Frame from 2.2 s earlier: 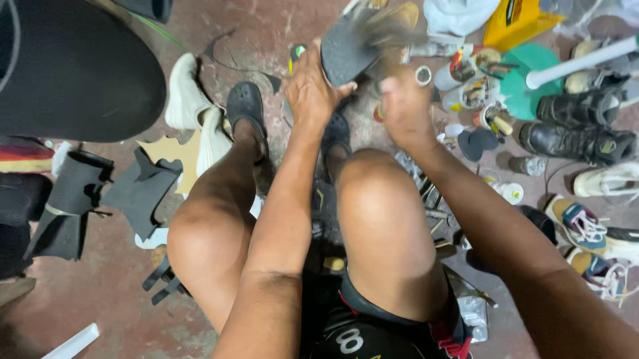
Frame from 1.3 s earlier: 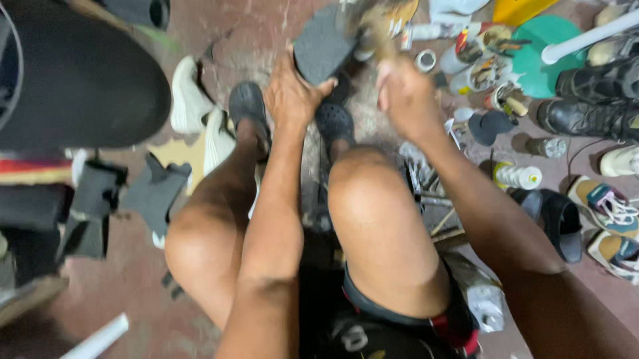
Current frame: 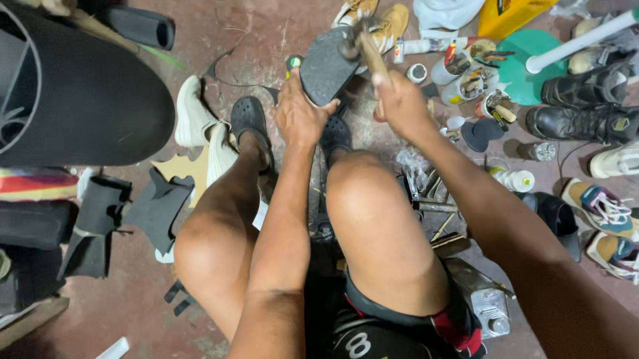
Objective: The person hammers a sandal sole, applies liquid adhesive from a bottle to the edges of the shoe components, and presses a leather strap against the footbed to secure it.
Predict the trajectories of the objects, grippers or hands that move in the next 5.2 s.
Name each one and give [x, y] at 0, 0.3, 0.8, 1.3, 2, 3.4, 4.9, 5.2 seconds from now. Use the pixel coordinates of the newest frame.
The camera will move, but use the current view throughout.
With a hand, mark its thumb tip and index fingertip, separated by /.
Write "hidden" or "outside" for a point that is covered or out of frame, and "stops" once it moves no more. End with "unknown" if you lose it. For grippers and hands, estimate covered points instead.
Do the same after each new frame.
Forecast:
black strap sandal with cork footbed: [327, 66] [327, 65] [335, 62] [342, 72] [344, 79] [342, 67] [350, 63] [349, 68]
wooden-handled hammer: [369, 52] [371, 61] [450, 30] [400, 20] [361, 82] [364, 47] [338, 100] [341, 74]
left hand: [337, 100]/[291, 61] [335, 99]/[289, 59] [335, 105]/[289, 66] [341, 109]/[301, 66] [342, 116]/[302, 69] [326, 111]/[300, 78] [297, 108]/[294, 92] [302, 111]/[299, 96]
right hand: [378, 76]/[380, 94] [376, 83]/[376, 104] [431, 44]/[415, 53] [402, 33]/[396, 56] [367, 88]/[375, 96] [368, 78]/[366, 92] [347, 121]/[358, 126] [345, 103]/[353, 106]

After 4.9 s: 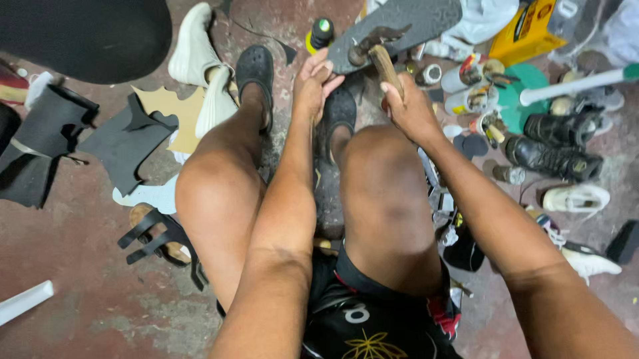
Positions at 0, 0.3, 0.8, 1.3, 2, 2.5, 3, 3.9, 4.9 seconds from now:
black strap sandal with cork footbed: [396, 28] [395, 33] [404, 24] [383, 44] [402, 32] [380, 33] [374, 27] [358, 33] [357, 35]
wooden-handled hammer: [383, 62] [413, 29] [369, 57] [384, 51] [389, 71] [411, 41] [460, 6] outside [493, 22]
left hand: [328, 62]/[327, 45] [333, 66]/[332, 50] [349, 82]/[331, 48] [362, 82]/[339, 47] [358, 71]/[339, 40] [340, 61]/[327, 54] [334, 59]/[320, 53] [317, 69]/[305, 62] [311, 64]/[302, 53]
right hand: [387, 86]/[394, 95] [408, 62]/[411, 68] [368, 78]/[381, 75] [377, 83]/[388, 78] [386, 90]/[395, 84] [411, 66]/[423, 66] [441, 34]/[437, 38] [445, 24]/[439, 24] [460, 27]/[451, 32]

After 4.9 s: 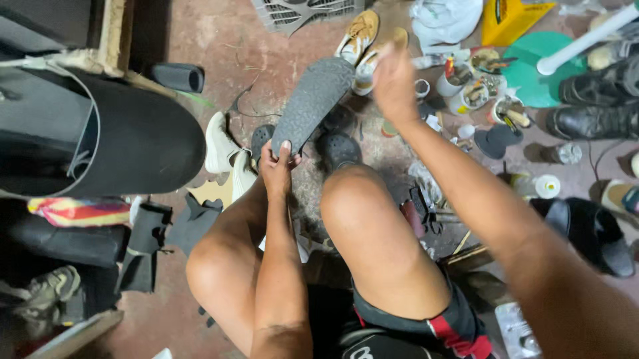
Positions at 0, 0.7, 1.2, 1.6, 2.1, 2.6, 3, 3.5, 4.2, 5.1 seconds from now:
black strap sandal with cork footbed: [313, 104] [319, 94] [310, 56] [313, 65] [340, 125] [336, 172] [335, 199] [324, 190] [330, 191] [310, 201]
wooden-handled hammer: [397, 45] [434, 139] hidden hidden hidden hidden hidden hidden [355, 261] hidden
left hand: [285, 145]/[279, 139] [287, 131]/[287, 129] [268, 99]/[287, 95] [274, 167]/[297, 160] [246, 220]/[261, 208] [237, 180]/[249, 126] [248, 192]/[277, 142] [244, 200]/[285, 176] [270, 210]/[275, 181] [200, 192]/[236, 172]
right hand: [370, 66]/[370, 70] [433, 159]/[432, 169] [412, 229]/[413, 211] [367, 116]/[358, 106] [318, 148]/[290, 167] [330, 193]/[313, 197] [350, 195]/[343, 188] [367, 176]/[364, 144] [367, 189]/[371, 144] [413, 185]/[369, 170]

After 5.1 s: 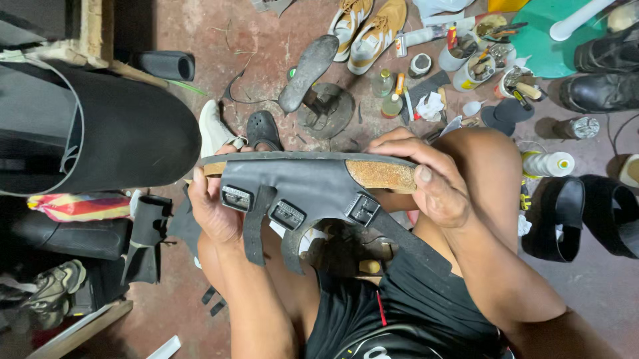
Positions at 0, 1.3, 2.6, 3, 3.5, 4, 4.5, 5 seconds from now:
black strap sandal with cork footbed: [310, 184] [308, 195] [355, 204] [335, 195] [293, 166] [324, 173] [320, 169] [352, 170]
translucent glue bottle with nozzle: [472, 109] [472, 109] [472, 109] [472, 109] [472, 109] [472, 109] [495, 91] [520, 4]
left hand: [192, 170]/[232, 149] [214, 171]/[243, 147] [352, 231]/[333, 170] [301, 193]/[303, 166] [269, 151]/[259, 133] [304, 182]/[306, 147] [320, 176]/[311, 148] [350, 170]/[346, 137]
right hand: [425, 172]/[376, 153] [362, 207]/[362, 173] [363, 204]/[350, 177] [357, 194]/[346, 148] [496, 170]/[491, 164] [475, 108]/[479, 104] [492, 99]/[493, 98] [523, 5]/[521, 1]

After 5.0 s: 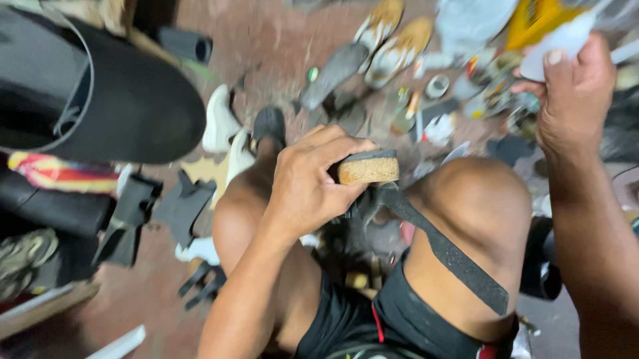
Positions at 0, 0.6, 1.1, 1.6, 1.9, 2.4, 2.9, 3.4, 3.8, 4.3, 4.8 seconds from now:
black strap sandal with cork footbed: [369, 177] [350, 155] [338, 161] [342, 165] [343, 166] [344, 167] [346, 166] [345, 166] [340, 164] [338, 157] [345, 146]
translucent glue bottle with nozzle: [557, 48] [374, 92] [368, 89] [319, 98] [303, 104] [285, 109] [290, 109] [287, 108] [316, 101] [341, 66] [337, 109]
left hand: [366, 177]/[370, 143] [344, 148]/[331, 120] [341, 161]/[323, 138] [347, 163]/[329, 145] [344, 167]/[329, 144] [345, 167]/[331, 144] [349, 165]/[332, 145] [346, 165]/[334, 144] [341, 165]/[329, 144] [336, 157]/[328, 125] [340, 150]/[331, 111]
right hand: [552, 52]/[550, 48] [475, 73]/[490, 43] [484, 105]/[498, 61] [441, 120]/[468, 78] [431, 128]/[460, 84] [418, 129]/[435, 82] [427, 131]/[434, 86] [427, 133]/[432, 84] [438, 130]/[451, 81] [433, 113]/[453, 66] [376, 146]/[382, 86]

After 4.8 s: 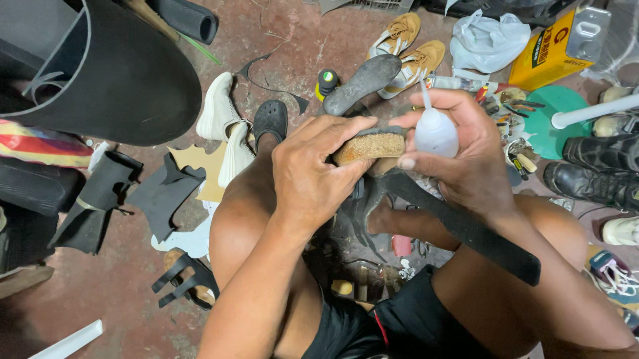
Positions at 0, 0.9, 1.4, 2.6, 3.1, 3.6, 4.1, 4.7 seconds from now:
black strap sandal with cork footbed: [371, 156] [373, 155] [376, 158] [383, 124] [395, 145] [404, 205] [382, 212] [379, 211]
translucent glue bottle with nozzle: [435, 132] [428, 131] [419, 138] [503, 86] [524, 91] [557, 120] [471, 207] [470, 202]
left hand: [367, 160]/[369, 118] [366, 151]/[368, 117] [363, 152]/[366, 120] [296, 130]/[283, 109] [329, 155]/[318, 134] [330, 197]/[332, 170] [341, 199]/[342, 173] [334, 194]/[337, 168]
right hand: [403, 160]/[417, 99] [388, 152]/[415, 104] [381, 149]/[412, 114] [503, 72]/[488, 60] [520, 91]/[512, 77] [546, 142]/[545, 127] [453, 212]/[476, 179] [455, 208]/[469, 178]

